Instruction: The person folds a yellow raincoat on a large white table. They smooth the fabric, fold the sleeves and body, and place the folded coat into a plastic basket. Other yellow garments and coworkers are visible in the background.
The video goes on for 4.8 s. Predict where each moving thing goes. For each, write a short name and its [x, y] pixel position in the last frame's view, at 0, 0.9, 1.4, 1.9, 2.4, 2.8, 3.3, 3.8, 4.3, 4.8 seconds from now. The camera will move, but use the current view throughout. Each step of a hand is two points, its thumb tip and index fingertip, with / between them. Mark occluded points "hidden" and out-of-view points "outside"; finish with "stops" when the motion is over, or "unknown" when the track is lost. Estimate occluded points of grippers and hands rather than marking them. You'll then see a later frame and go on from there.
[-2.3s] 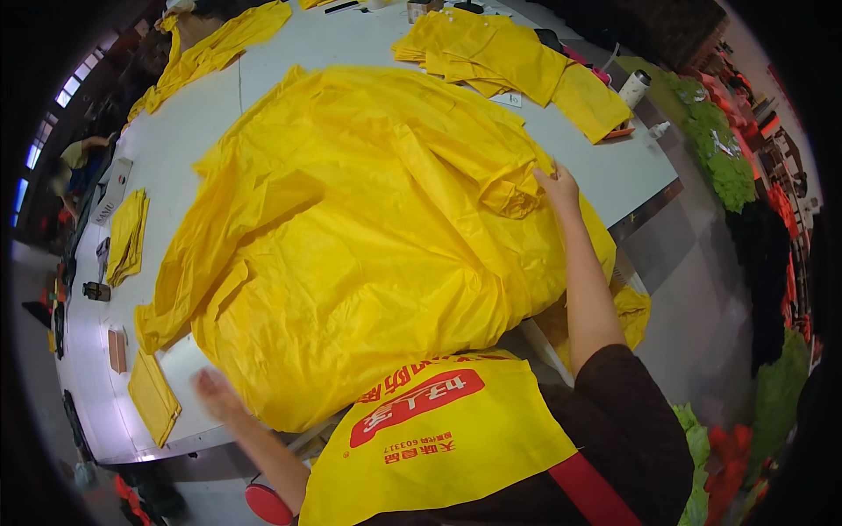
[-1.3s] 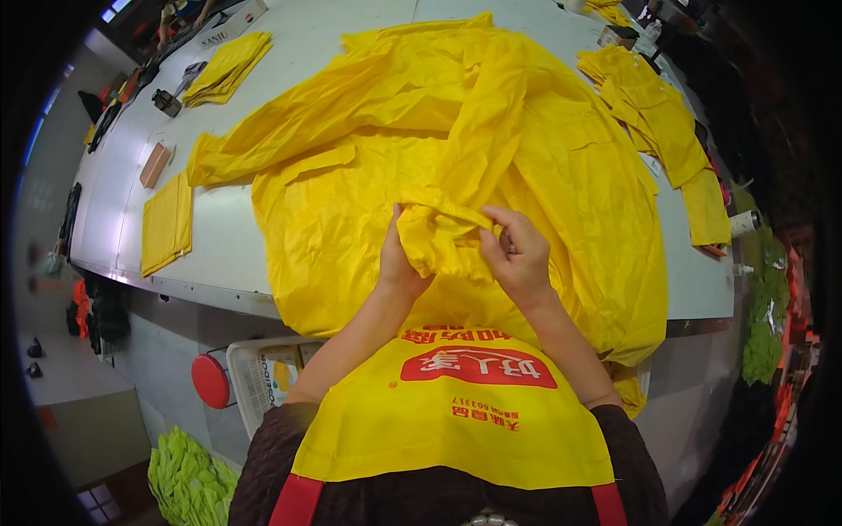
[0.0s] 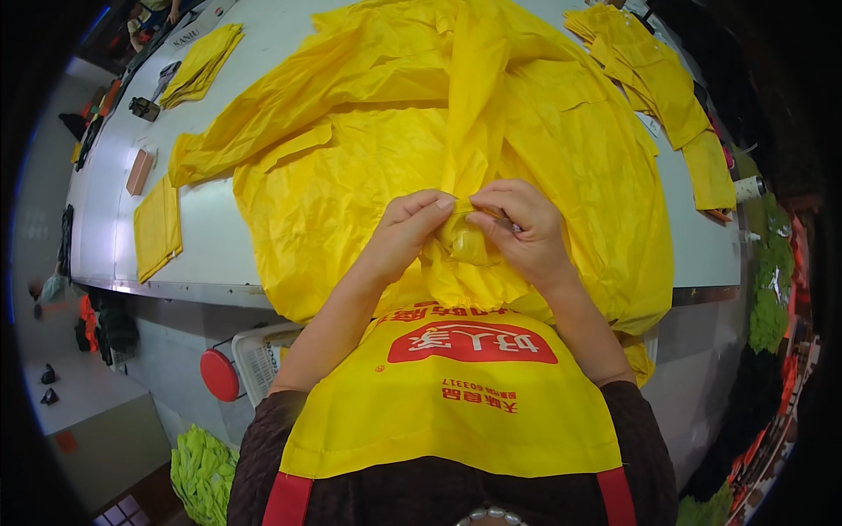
yellow raincoat: [454, 158] [454, 158] [447, 173] [466, 164] [512, 158] [513, 166] [487, 159] [463, 163] [441, 163] [457, 148]
small thread snips: [504, 220] [523, 193] [530, 191] [509, 219] [497, 148] [467, 282] [653, 229] [641, 332] [583, 136] [606, 133]
left hand: [445, 204]/[460, 214] [439, 274]/[434, 214] [422, 229]/[437, 221] [455, 243]/[461, 223] [401, 214]/[404, 194] [308, 216]/[326, 193] [552, 224]/[571, 211] [366, 264]/[378, 257] [479, 159]/[483, 141] [466, 168]/[469, 148]
right hand: [478, 219]/[482, 202] [486, 193]/[502, 194] [490, 206]/[496, 199] [467, 244]/[482, 210] [505, 154]/[505, 146] [452, 293]/[446, 265] [647, 230]/[658, 228] [632, 329]/[634, 330] [576, 141]/[585, 148] [602, 136]/[603, 130]

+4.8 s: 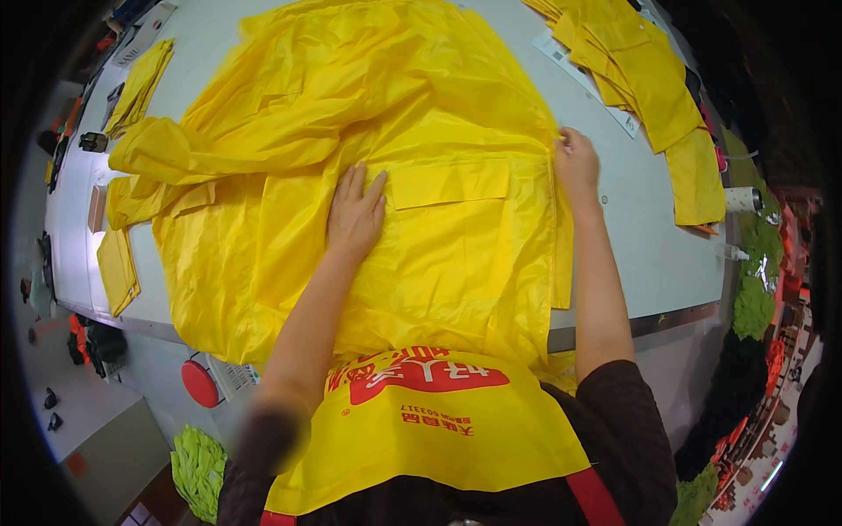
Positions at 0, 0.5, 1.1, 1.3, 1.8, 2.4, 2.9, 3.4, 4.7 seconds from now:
yellow raincoat: [368, 178] [354, 180] [361, 183] [359, 184] [353, 187] [345, 191] [348, 196] [368, 195] [234, 327]
small thread snips: [563, 139] [542, 141] [518, 143] [518, 142] [415, 182] [396, 187] [418, 150] [601, 149] [612, 191]
left hand: [380, 199]/[383, 174] [381, 198]/[380, 173] [382, 178]/[376, 178] [366, 182]/[361, 183] [393, 202]/[387, 196] [384, 194]/[379, 198] [316, 240]/[328, 246] [224, 360]/[203, 352] [317, 378]/[321, 358]
right hand: [557, 143]/[560, 134] [512, 169]/[513, 164] [505, 151]/[514, 159] [505, 150]/[514, 157] [421, 192]/[427, 185] [419, 193]/[413, 182] [429, 156]/[423, 152] [590, 156]/[596, 148] [281, 377]/[273, 362]

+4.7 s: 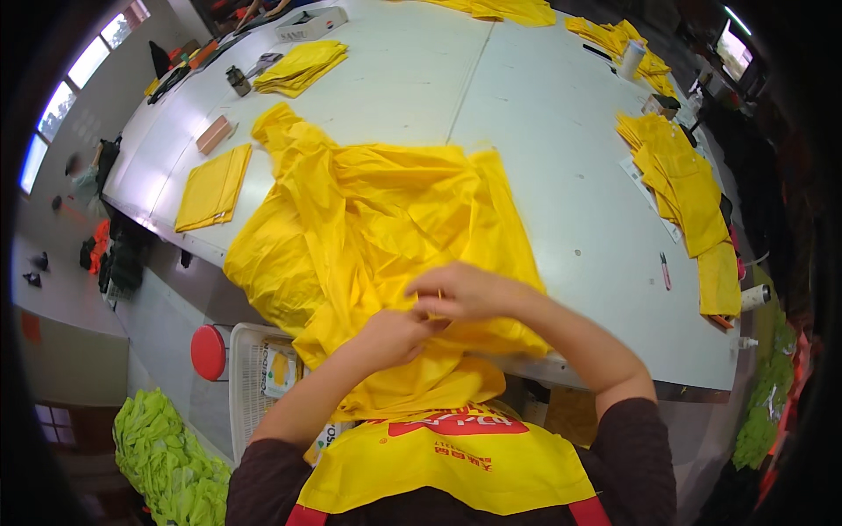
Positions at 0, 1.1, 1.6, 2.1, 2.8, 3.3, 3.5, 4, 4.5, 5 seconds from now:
yellow raincoat: [388, 256] [223, 430] [451, 184] [447, 194] [460, 220] [462, 211] [451, 214] [452, 209] [444, 201] [436, 197]
left hand: [425, 341]/[445, 319] [45, 277]/[42, 259] [364, 109]/[349, 85] [424, 260]/[410, 234] [281, 256]/[279, 251] [465, 242]/[472, 237] [456, 244]/[463, 245] [474, 258]/[471, 262] [486, 253]/[489, 257] [456, 249]/[457, 251]
right hand: [421, 307]/[412, 298] [610, 445]/[562, 391] [544, 85]/[533, 80] [486, 305]/[507, 271] [601, 313]/[616, 291] [497, 244]/[508, 248] [472, 265]/[471, 255] [481, 279]/[488, 257] [477, 296]/[467, 296] [496, 263]/[496, 259]

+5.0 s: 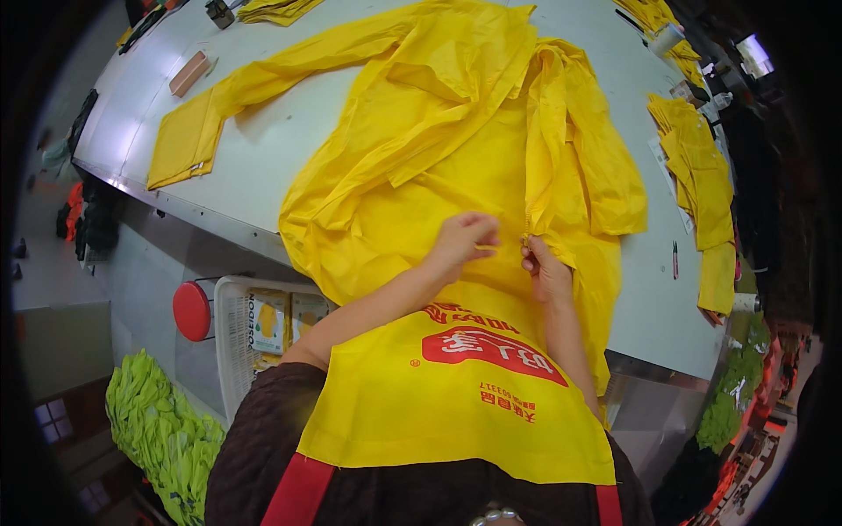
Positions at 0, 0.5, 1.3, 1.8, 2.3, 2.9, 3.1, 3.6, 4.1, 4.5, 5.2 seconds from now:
yellow raincoat: [467, 158] [464, 160] [476, 170] [484, 170] [513, 187] [489, 175] [481, 179] [469, 180] [467, 182] [470, 181] [476, 181]
small thread snips: [675, 260] [675, 260] [675, 260] [675, 260] [675, 260] [668, 263] [668, 243] [492, 257] [483, 247] [509, 248] [684, 268]
left hand: [489, 221]/[487, 222] [402, 179]/[398, 179] [458, 231]/[457, 231] [475, 239]/[471, 241] [457, 242]/[453, 243] [456, 246]/[452, 250] [458, 246]/[455, 250] [463, 243]/[458, 249] [463, 244]/[458, 250] [453, 257]/[449, 267] [471, 241]/[466, 246]
right hand: [531, 241]/[530, 235] [515, 241]/[510, 236] [484, 221]/[482, 211] [496, 223]/[487, 223] [585, 266]/[572, 262] [665, 264]/[665, 267] [665, 256]/[658, 244] [497, 259]/[492, 276] [489, 251]/[483, 262] [520, 248]/[513, 251] [612, 249]/[607, 242]

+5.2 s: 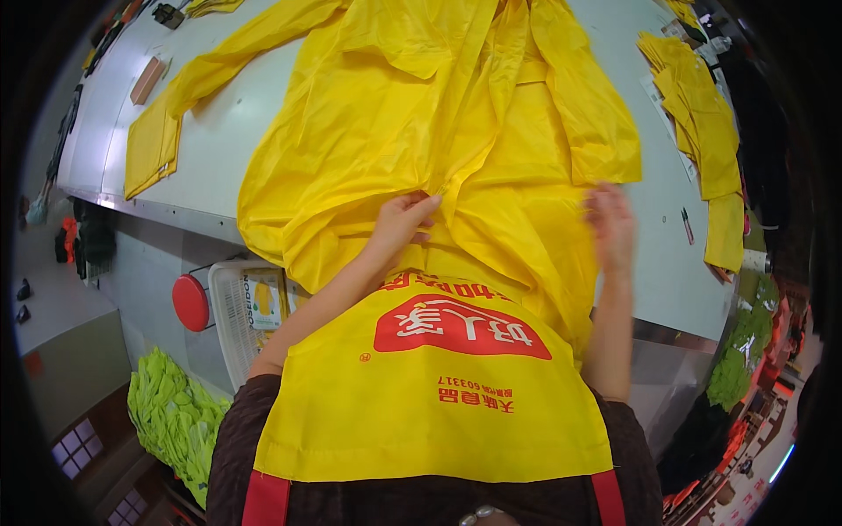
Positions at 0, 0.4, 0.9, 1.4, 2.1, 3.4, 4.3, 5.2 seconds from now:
yellow raincoat: [434, 131] [446, 124] [449, 121] [445, 123] [443, 128] [445, 132] [447, 135] [449, 107]
left hand: [433, 198]/[431, 204] [447, 176]/[444, 181] [466, 182]/[463, 192] [448, 183]/[445, 194] [426, 180]/[428, 184] [428, 176]/[432, 182] [440, 190]/[443, 193] [426, 200]/[424, 203]
right hand: [602, 199]/[597, 191] [463, 193]/[445, 206] [469, 194]/[467, 195] [471, 203]/[470, 206] [453, 194]/[450, 191] [458, 194]/[454, 191] [463, 193]/[460, 192] [451, 150]/[451, 148]

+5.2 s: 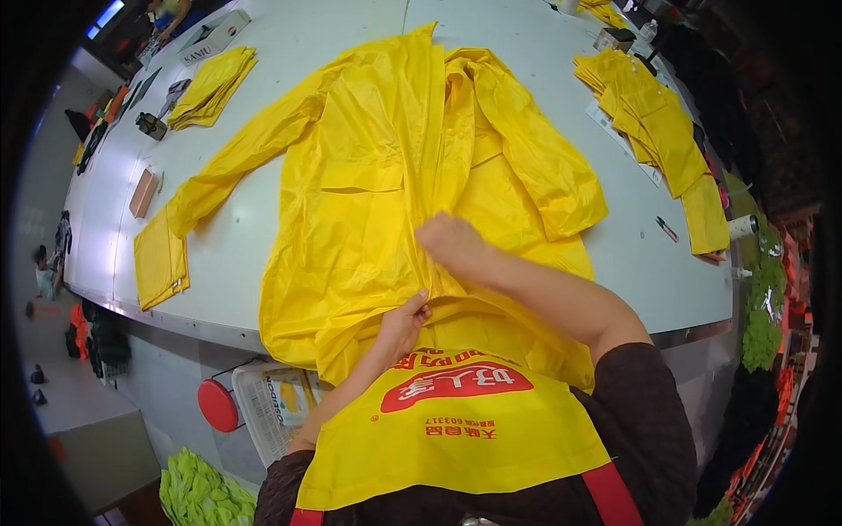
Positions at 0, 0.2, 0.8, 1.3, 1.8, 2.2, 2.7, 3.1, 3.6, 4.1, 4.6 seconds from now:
yellow raincoat: [421, 204] [419, 201] [389, 206] [412, 236] [407, 238] [413, 233] [428, 233] [428, 237] [393, 247] [376, 256] [404, 241]
left hand: [422, 291]/[421, 293] [420, 296]/[422, 295] [303, 244]/[299, 233] [284, 240]/[286, 239] [295, 247]/[295, 250] [297, 248]/[294, 255] [265, 249]/[263, 261] [285, 254]/[284, 257] [279, 262]/[282, 252] [274, 267]/[279, 250] [258, 252]/[249, 268]
right hand: [432, 243]/[431, 241] [456, 177]/[456, 170] [630, 319]/[618, 311] [580, 264]/[576, 274] [520, 164]/[530, 171] [554, 221]/[550, 224] [633, 194]/[631, 188] [640, 206]/[647, 199] [498, 245]/[489, 237] [387, 260]/[399, 263] [576, 217]/[578, 219]

